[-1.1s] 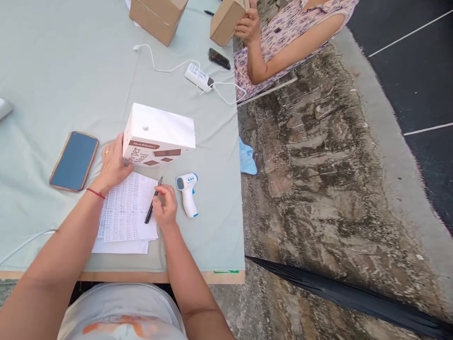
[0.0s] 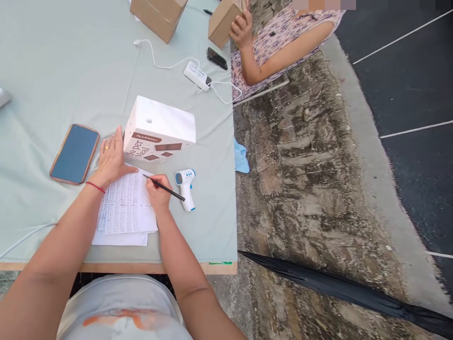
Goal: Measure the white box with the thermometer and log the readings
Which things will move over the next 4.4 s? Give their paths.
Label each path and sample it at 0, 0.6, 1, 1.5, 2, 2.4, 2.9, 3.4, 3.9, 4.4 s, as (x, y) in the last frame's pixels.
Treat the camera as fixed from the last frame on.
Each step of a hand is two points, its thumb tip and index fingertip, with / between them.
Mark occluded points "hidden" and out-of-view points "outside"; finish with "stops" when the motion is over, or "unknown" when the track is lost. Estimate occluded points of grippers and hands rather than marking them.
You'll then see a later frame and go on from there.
black pen: (165, 188) (165, 190) (165, 190) (166, 190) (166, 189) (166, 189) (167, 190) (167, 190) (167, 189) (153, 197)
left hand: (135, 171)/(123, 125) (136, 173)/(125, 128) (137, 172)/(125, 127) (137, 172)/(125, 127) (137, 172)/(125, 128) (137, 172)/(125, 128) (137, 172)/(125, 128) (136, 172)/(125, 128) (138, 171)/(126, 128) (132, 158)/(122, 126)

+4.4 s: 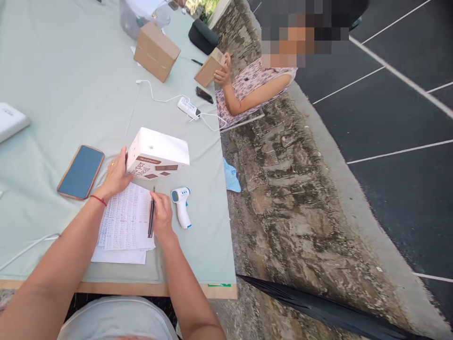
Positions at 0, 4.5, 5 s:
black pen: (151, 212) (137, 215) (176, 204)
right hand: (152, 202)/(146, 194) (149, 204)/(141, 205) (153, 198)/(155, 199)

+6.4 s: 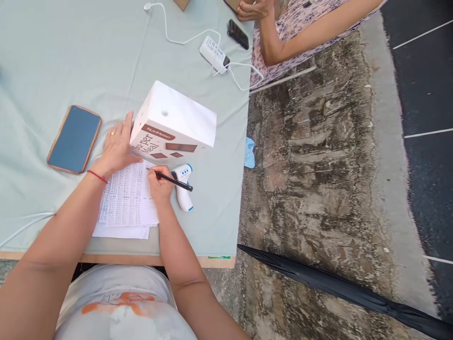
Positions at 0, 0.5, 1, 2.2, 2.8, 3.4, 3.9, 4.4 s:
white Super Meal box: (173, 123) (173, 123) (173, 123) (173, 123) (167, 107) (161, 106) (164, 108) (165, 108)
white and blue infrared thermometer: (183, 186) (183, 186) (183, 186) (183, 186) (180, 180) (174, 159) (166, 156) (166, 158)
black pen: (171, 179) (171, 179) (173, 181) (174, 182) (133, 204) stops
right hand: (151, 170)/(150, 174) (152, 171)/(151, 173) (152, 171)/(152, 174) (155, 170)/(154, 173) (166, 189)/(166, 178) (171, 165)/(163, 170) (164, 158)/(156, 164) (163, 161)/(155, 165)

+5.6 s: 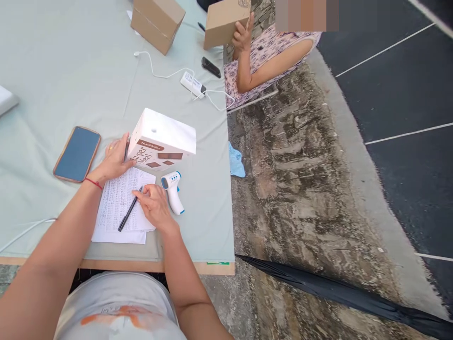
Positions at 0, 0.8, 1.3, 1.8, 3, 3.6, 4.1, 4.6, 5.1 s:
white Super Meal box: (161, 140) (164, 140) (164, 140) (164, 140) (164, 140) (164, 140) (164, 142) (154, 128) (153, 128)
white and blue infrared thermometer: (173, 191) (173, 191) (173, 191) (173, 191) (173, 191) (173, 191) (173, 191) (171, 186) (163, 168)
black pen: (130, 210) (171, 196) (164, 190) (162, 190) (163, 191) (165, 190) (159, 199) (132, 210) (132, 210)
left hand: (134, 163)/(132, 135) (136, 178)/(133, 135) (136, 178)/(134, 135) (136, 177)/(133, 134) (136, 177)/(133, 135) (137, 176)/(132, 134) (137, 164)/(132, 133) (133, 144)/(128, 137) (134, 145)/(130, 138)
right hand: (141, 196)/(131, 193) (149, 181)/(151, 181) (144, 180)/(145, 184) (145, 181)/(144, 184) (147, 181)/(147, 184) (148, 181)/(149, 184) (150, 183)/(147, 181) (164, 194)/(172, 184) (164, 170)/(155, 178)

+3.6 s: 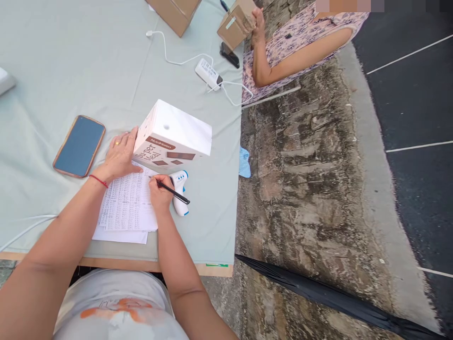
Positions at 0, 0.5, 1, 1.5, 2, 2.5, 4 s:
white Super Meal box: (172, 135) (172, 137) (163, 121) (162, 121) (164, 122) (164, 121) (169, 128)
white and blue infrared thermometer: (180, 192) (180, 192) (177, 185) (171, 167) (167, 167) (165, 167) (180, 183)
black pen: (170, 190) (164, 199) (135, 209) stops
left hand: (140, 172)/(138, 126) (142, 159)/(138, 125) (139, 138)/(134, 129) (140, 139)/(136, 130) (142, 141)/(139, 132) (142, 141)/(137, 131) (138, 152)/(136, 123)
right hand: (152, 178)/(153, 181) (155, 180)/(151, 177) (168, 192)/(176, 182) (172, 168)/(160, 176) (163, 164)/(155, 168) (161, 164)/(156, 167) (171, 188)/(178, 184)

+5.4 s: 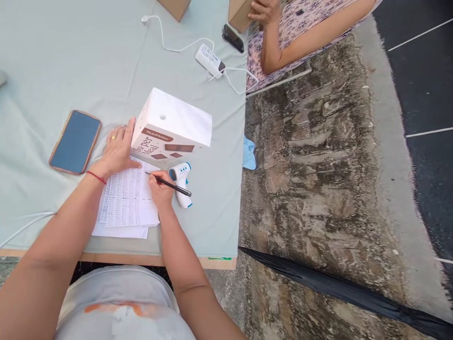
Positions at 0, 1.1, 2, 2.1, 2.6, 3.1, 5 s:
white Super Meal box: (171, 127) (171, 127) (171, 127) (171, 127) (171, 127) (171, 127) (159, 110)
white and blue infrared thermometer: (181, 183) (181, 183) (181, 183) (181, 183) (181, 183) (181, 183) (158, 156)
black pen: (170, 184) (169, 184) (169, 185) (169, 185) (171, 186) (172, 188) (132, 198)
left hand: (141, 168)/(137, 120) (139, 167)/(137, 119) (139, 167)/(136, 120) (139, 167)/(136, 120) (140, 167)/(137, 120) (140, 158)/(136, 116) (136, 128)/(137, 122)
right hand: (150, 175)/(150, 177) (150, 175)/(149, 177) (151, 175)/(151, 177) (151, 175)/(151, 178) (154, 175)/(153, 178) (156, 174)/(154, 175) (156, 156)/(147, 165)

